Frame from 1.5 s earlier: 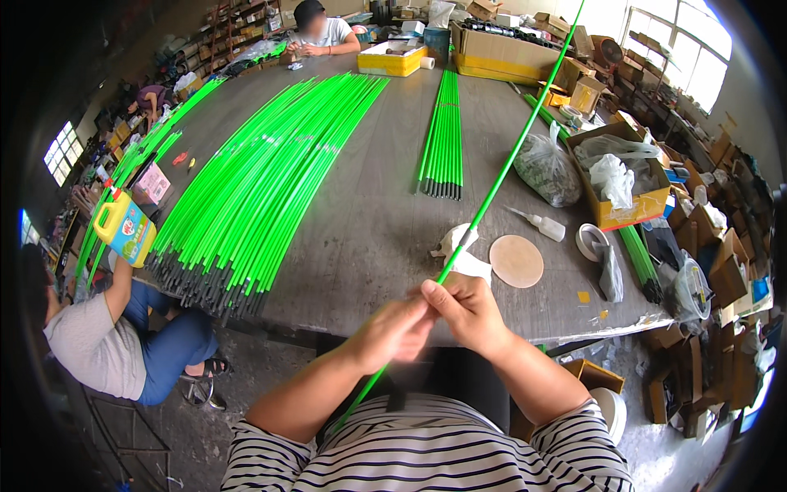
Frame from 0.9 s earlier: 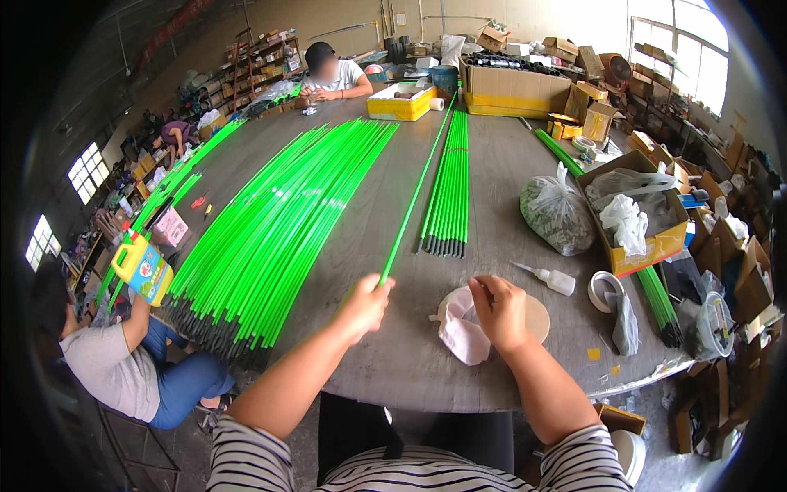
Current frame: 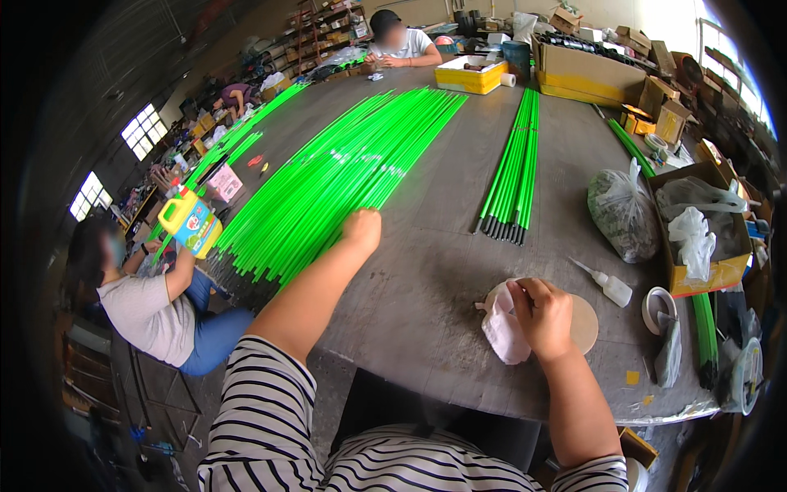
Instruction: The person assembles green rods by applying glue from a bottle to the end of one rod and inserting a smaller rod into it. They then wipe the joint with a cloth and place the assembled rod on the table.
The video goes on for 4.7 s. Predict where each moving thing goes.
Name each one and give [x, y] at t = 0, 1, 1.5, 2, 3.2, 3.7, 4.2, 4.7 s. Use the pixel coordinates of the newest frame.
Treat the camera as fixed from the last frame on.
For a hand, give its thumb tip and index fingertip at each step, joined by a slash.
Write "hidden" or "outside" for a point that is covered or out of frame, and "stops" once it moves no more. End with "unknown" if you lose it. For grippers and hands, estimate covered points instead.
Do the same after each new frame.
green rod with black end: hidden [384, 205] [498, 244] [540, 278] [523, 274] [510, 258] [507, 256] [506, 252]
pale pink cloth: [504, 323] [484, 327] [459, 345] stops
translucent glue bottle with nozzle: [611, 287] [611, 287] [611, 287] [611, 287] [611, 287] [612, 288] [634, 256] [584, 274]
left hand: [369, 219]/[368, 219] [388, 212]/[377, 212] [494, 248]/[494, 270] [497, 314]/[481, 341] [491, 306]/[506, 289] [486, 290]/[496, 278] stops
right hand: [514, 285]/[521, 288] [486, 325]/[488, 312] [536, 277]/[528, 281] [561, 256]/[543, 261] [530, 271]/[519, 277] [615, 304]/[624, 281] [646, 258]/[642, 245] [577, 276]/[590, 266]

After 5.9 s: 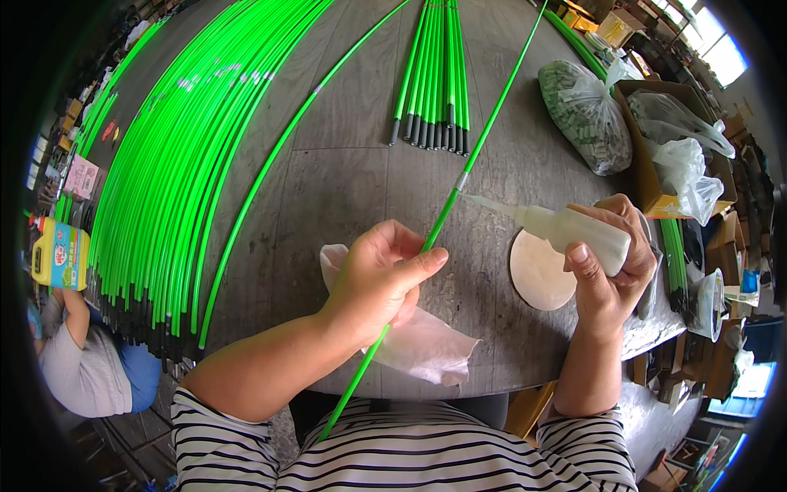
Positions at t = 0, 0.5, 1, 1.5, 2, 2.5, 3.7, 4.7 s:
green rod with black end: [461, 181] [462, 181] [462, 180] [462, 179] [464, 179] [463, 178] [486, 193] [501, 220]
translucent glue bottle with nozzle: [573, 234] [573, 234] [572, 234] [574, 234] [575, 235] [577, 236] hidden [590, 210]
left hand: [442, 253]/[421, 252] [441, 254]/[420, 253] [442, 253]/[420, 254] [431, 244]/[426, 255] [424, 238]/[441, 257] [426, 235]/[432, 253] [435, 249]/[451, 273] [446, 265]/[460, 296]

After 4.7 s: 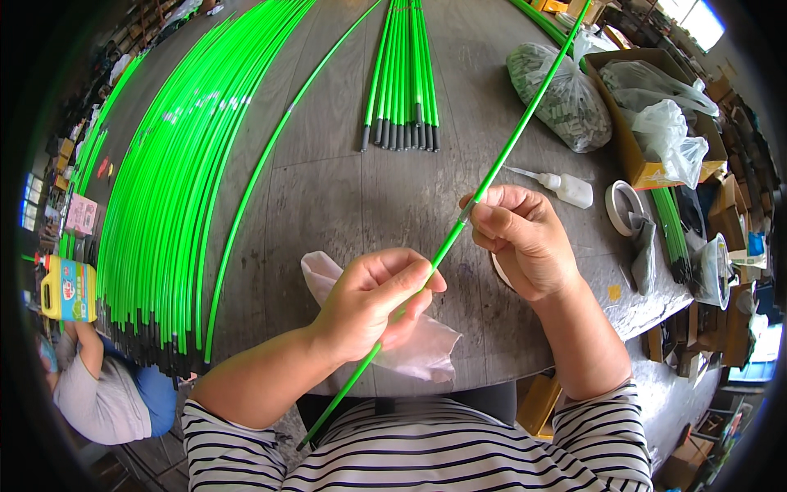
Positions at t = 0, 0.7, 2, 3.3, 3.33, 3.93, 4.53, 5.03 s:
green rod with black end: [469, 209] [456, 223] [452, 224] [457, 244] [456, 241] [473, 262] [468, 259] [413, 192]
left hand: [419, 260]/[436, 289] [425, 268]/[430, 285] [420, 259]/[420, 301] [440, 280]/[420, 321] [438, 276]/[419, 322] [438, 283]/[396, 335] [451, 290]/[424, 341] [380, 229]/[379, 290]
right hand: [479, 209]/[467, 207] [461, 228]/[458, 222] [459, 234]/[452, 222] [456, 249]/[453, 252] [458, 250]/[453, 247] [476, 274]/[462, 263] [466, 262]/[464, 263] [432, 319]/[432, 310]

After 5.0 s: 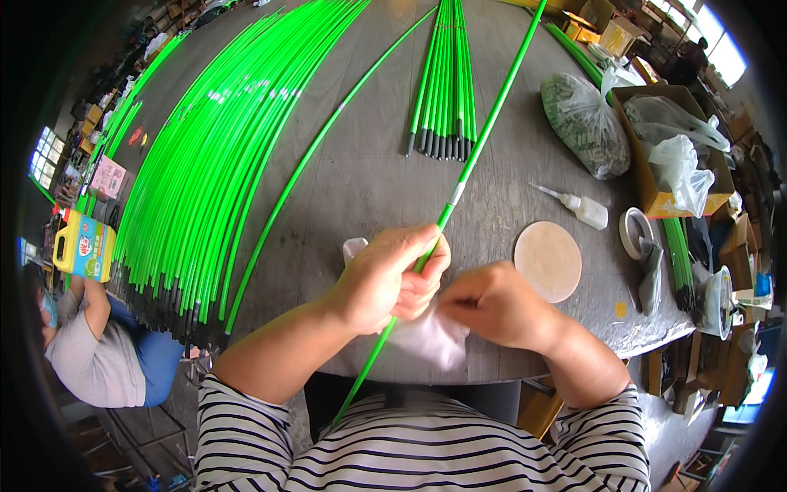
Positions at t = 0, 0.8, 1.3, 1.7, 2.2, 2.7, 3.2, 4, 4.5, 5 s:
green rod with black end: [457, 193] [478, 213] [475, 214] [483, 211] [499, 206] [512, 203] [534, 185] [524, 195] [500, 206] [499, 203]
pale pink cloth: [424, 330] [452, 220] [459, 229] [464, 227] [471, 227] [475, 228] [483, 230] [479, 243] [486, 256] [491, 253]
left hand: [426, 222]/[418, 275] [468, 275]/[454, 276] [459, 271]/[458, 283] [458, 263]/[474, 278] [461, 259]/[469, 282] [463, 268]/[467, 278] [445, 247]/[456, 275] [467, 269]/[452, 267] [464, 276]/[464, 291] [466, 273]/[468, 289]
right hand: [456, 312]/[456, 304] [489, 245]/[493, 236] [495, 243]/[501, 238] [499, 239]/[503, 232] [502, 235]/[505, 229] [502, 235]/[506, 228] [505, 225]/[507, 215] [487, 239]/[496, 228] [501, 239]/[506, 232] [507, 236]/[512, 228]

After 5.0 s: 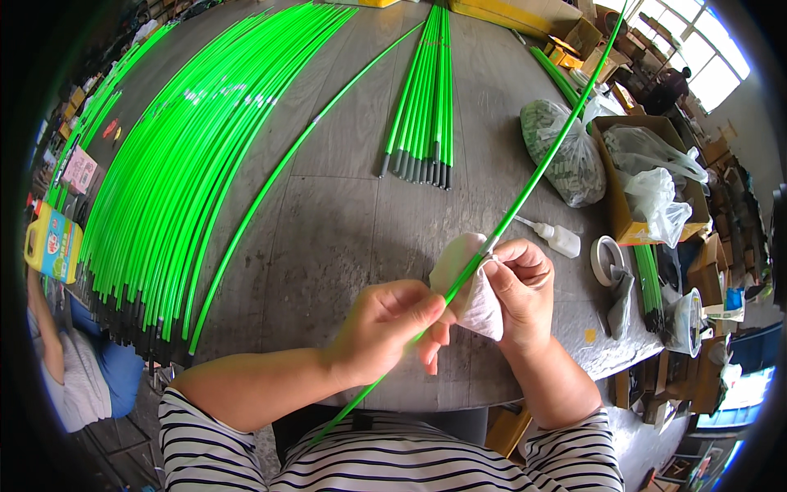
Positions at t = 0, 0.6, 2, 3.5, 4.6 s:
green rod with black end: [488, 246] [476, 219] [406, 87] [403, 98] [403, 98]
green rod with black end: [316, 119] [316, 119] [316, 119] [492, 252] [461, 257]
pale pink cloth: [467, 285] [444, 292] stops
left hand: [442, 306]/[442, 321] [418, 266]/[432, 308] [331, 190]/[325, 225] [443, 295]/[453, 305] [431, 299]/[447, 264]
right hand: [485, 269]/[491, 261] [447, 272]/[449, 265] [503, 214]/[501, 206] [521, 210]/[498, 216] [465, 252]/[455, 265]

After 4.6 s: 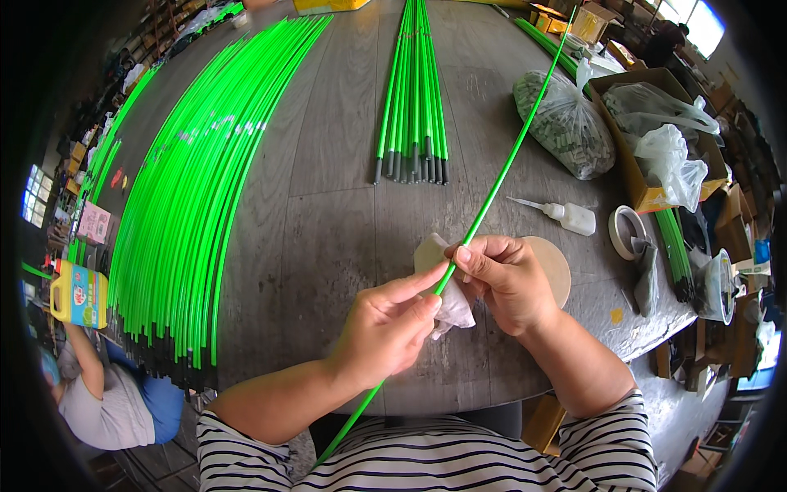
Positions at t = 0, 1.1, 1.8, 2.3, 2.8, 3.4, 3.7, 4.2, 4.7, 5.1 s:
green rod with black end: [457, 257] [461, 253] [452, 215] [430, 208] stops
translucent glue bottle with nozzle: [571, 216] [571, 216] [571, 214] [592, 185] [571, 229] [560, 241] stops
left hand: [434, 303]/[448, 264] [432, 304]/[445, 264] [421, 284]/[434, 248] [416, 273]/[427, 239] [426, 276]/[425, 236] [430, 289]/[430, 244] [431, 289]/[431, 241] [432, 289]/[428, 243] [429, 286]/[414, 275] [427, 286]/[414, 278]
right hand: [464, 250]/[456, 264] [465, 250]/[456, 261] [581, 225]/[587, 206] [589, 201]/[586, 181] [564, 254]/[566, 212] [550, 259]/[556, 228] stops

